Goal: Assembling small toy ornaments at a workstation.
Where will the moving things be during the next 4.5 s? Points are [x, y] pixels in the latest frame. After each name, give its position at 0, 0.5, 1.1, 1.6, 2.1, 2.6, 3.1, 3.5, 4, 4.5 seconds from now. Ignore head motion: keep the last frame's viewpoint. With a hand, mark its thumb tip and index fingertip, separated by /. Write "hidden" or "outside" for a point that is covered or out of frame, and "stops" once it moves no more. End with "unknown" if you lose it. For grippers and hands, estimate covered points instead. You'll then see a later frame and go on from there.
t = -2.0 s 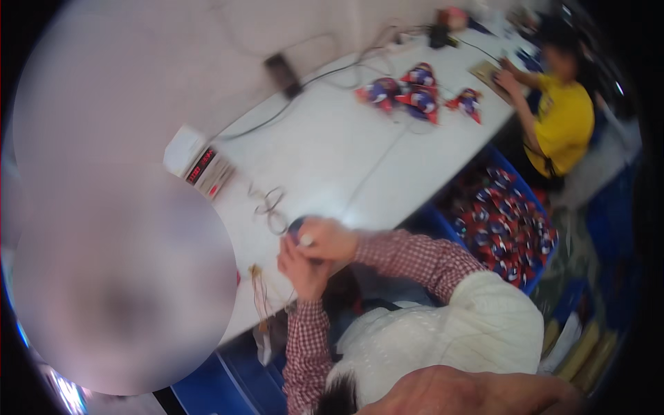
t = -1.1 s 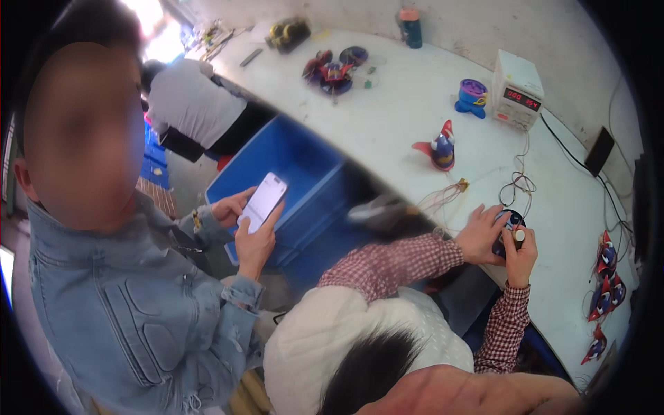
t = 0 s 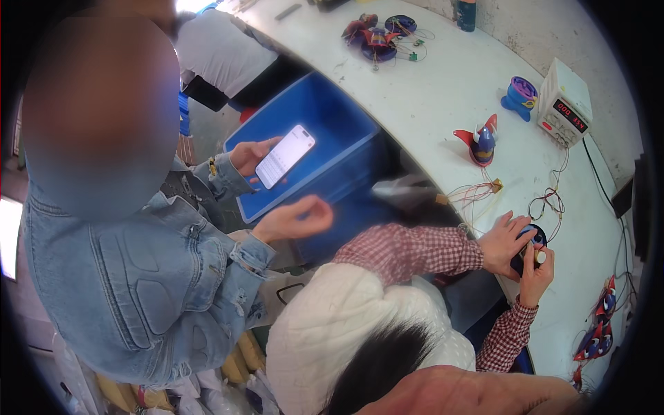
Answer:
wired test probe with white knob: [539, 257] [538, 255] [538, 254] [537, 253] [532, 254] [527, 256] [562, 268] stops

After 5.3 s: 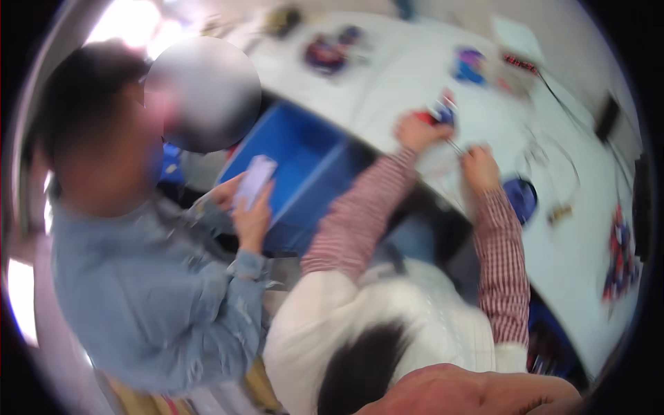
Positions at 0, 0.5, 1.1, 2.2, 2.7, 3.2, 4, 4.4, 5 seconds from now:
purple toy head with red fins: [441, 114] [442, 114] [446, 115] [512, 182] [506, 169] [365, 73] [376, 47] [435, 61] hidden
round purple toy base: [520, 199] [520, 199] [520, 199] [520, 199] [504, 195] [367, 84] [373, 50] [432, 64] hidden
small circuit board with wires: [466, 155] [466, 157] [462, 155] [526, 189] [532, 179] hidden hidden hidden hidden
purple toy head with red fins: [601, 258] [601, 258] [601, 258] [601, 258] [601, 258] [601, 258] [601, 258] [601, 258] [587, 248]
left hand: [448, 135]/[431, 132] [449, 130]/[429, 114] [450, 130]/[441, 115] [493, 192]/[497, 179] [490, 192]/[497, 169] [377, 86]/[375, 74] [380, 63]/[370, 57] [561, 259]/[582, 242] [580, 257]/[580, 242]
right hand: [465, 155]/[468, 154] [464, 160]/[468, 146] [465, 154]/[467, 153] [528, 190]/[529, 191] [522, 176]/[524, 166] [485, 208]/[497, 195] [486, 208]/[499, 202] [605, 265]/[611, 263] [598, 262]/[601, 254]

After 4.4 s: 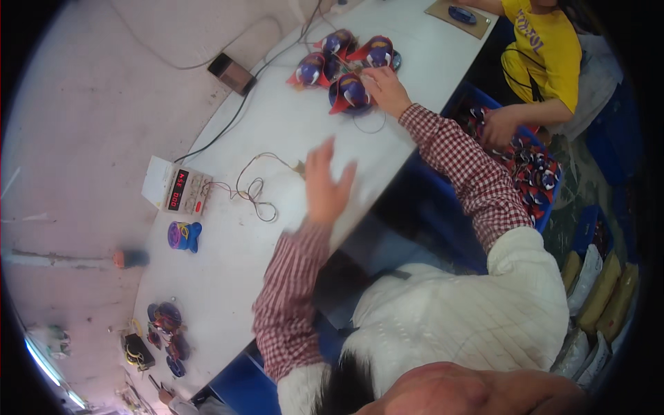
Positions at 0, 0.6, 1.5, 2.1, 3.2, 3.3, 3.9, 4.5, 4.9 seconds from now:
wired test probe with white knob: [302, 169] [302, 169] [302, 169] [302, 169] [302, 169] [302, 169] [300, 162] [291, 224] [297, 235]
purple toy head with red fins: [352, 92] [348, 110] [372, 196] [275, 305] [221, 279] [221, 281] [210, 280] [211, 288] [211, 288]
round purple toy base: hidden hidden [362, 147] [358, 187] [301, 232] [301, 232] [301, 232] [299, 235] [296, 235]
small circuit board with wires: hidden hidden hidden [297, 271] [244, 275] stops
left hand: [349, 167]/[331, 140] [357, 121]/[343, 121] [382, 204]/[357, 182] [287, 312]/[256, 290] [220, 285]/[219, 272] [222, 288]/[221, 272] [248, 299]/[234, 280] [286, 235]/[281, 232] [285, 237]/[283, 235]
right hand: [362, 84]/[360, 73] [365, 85]/[358, 82] [353, 133]/[350, 128] [361, 162]/[356, 158] [316, 190]/[325, 183] [311, 181]/[316, 162] [291, 164]/[302, 162] [294, 226]/[287, 219] [300, 235]/[291, 230]

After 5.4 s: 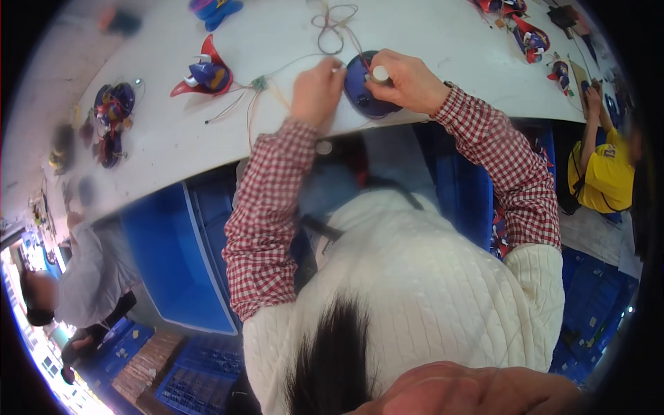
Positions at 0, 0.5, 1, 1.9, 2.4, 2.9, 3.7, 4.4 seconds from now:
left hand: [339, 75]/[337, 71] [272, 194]/[260, 187] [270, 160]/[252, 153] [280, 163]/[273, 148] [270, 166]/[265, 152] [271, 163]/[266, 151] [249, 99]/[244, 86] [260, 92]/[258, 89]
right hand: [372, 85]/[374, 76] [318, 137]/[311, 128] [264, 77]/[272, 75] [285, 156]/[283, 149] [260, 82]/[260, 74] [339, 172]/[341, 166] [323, 158]/[323, 161] [324, 154]/[322, 155]

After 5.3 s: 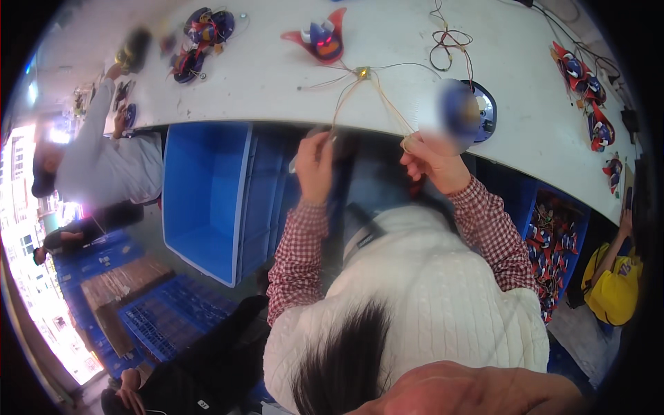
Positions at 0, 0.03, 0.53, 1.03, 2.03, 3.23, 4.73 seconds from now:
wired test probe with white knob: [475, 107] [475, 107] [475, 107] [475, 107] [475, 107] [475, 107] [448, 92]
round purple toy base: [468, 111] [468, 111] [468, 111] [468, 111] [468, 111] [468, 111] [456, 91]
left hand: [331, 147]/[325, 128] [331, 146]/[326, 128] [360, 143]/[361, 129] [374, 135]/[373, 126] unknown
right hand: [410, 143]/[404, 148] [409, 142]/[403, 147] [381, 142]/[380, 143] [387, 138]/[389, 135] [390, 141]/[389, 137] [386, 142]/[388, 139] [434, 101]/[448, 93]

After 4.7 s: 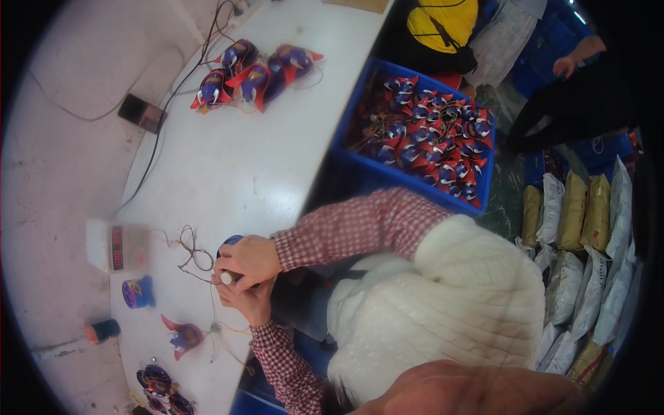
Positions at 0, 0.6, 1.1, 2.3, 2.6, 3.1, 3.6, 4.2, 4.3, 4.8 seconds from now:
wired test probe with white knob: [227, 277] [243, 234] [233, 188] [224, 205] stops
purple toy head with red fins: [185, 336] [185, 336] [184, 336] [226, 286] [234, 265] [188, 395] [182, 401] [172, 399] stops
round purple toy base: [232, 252] [252, 248] [255, 244] [251, 261] [248, 263] [193, 387] [184, 399] [176, 400] stops
left hand: [271, 273]/[223, 266] [276, 259]/[223, 257] [197, 337]/[192, 350] [249, 282]/[223, 273] [257, 264]/[222, 264] [190, 383]/[187, 384] [165, 394]/[187, 404] [221, 320]/[203, 312] [264, 285]/[253, 270] [319, 158]/[304, 144]
right hand: [237, 284]/[232, 266] [236, 249]/[227, 246] [221, 193]/[217, 180] [241, 238]/[229, 240] [240, 235]/[219, 228] [226, 299]/[205, 291] [257, 283]/[250, 278] [279, 87]/[277, 76] [283, 52]/[283, 43] [266, 54]/[281, 58]

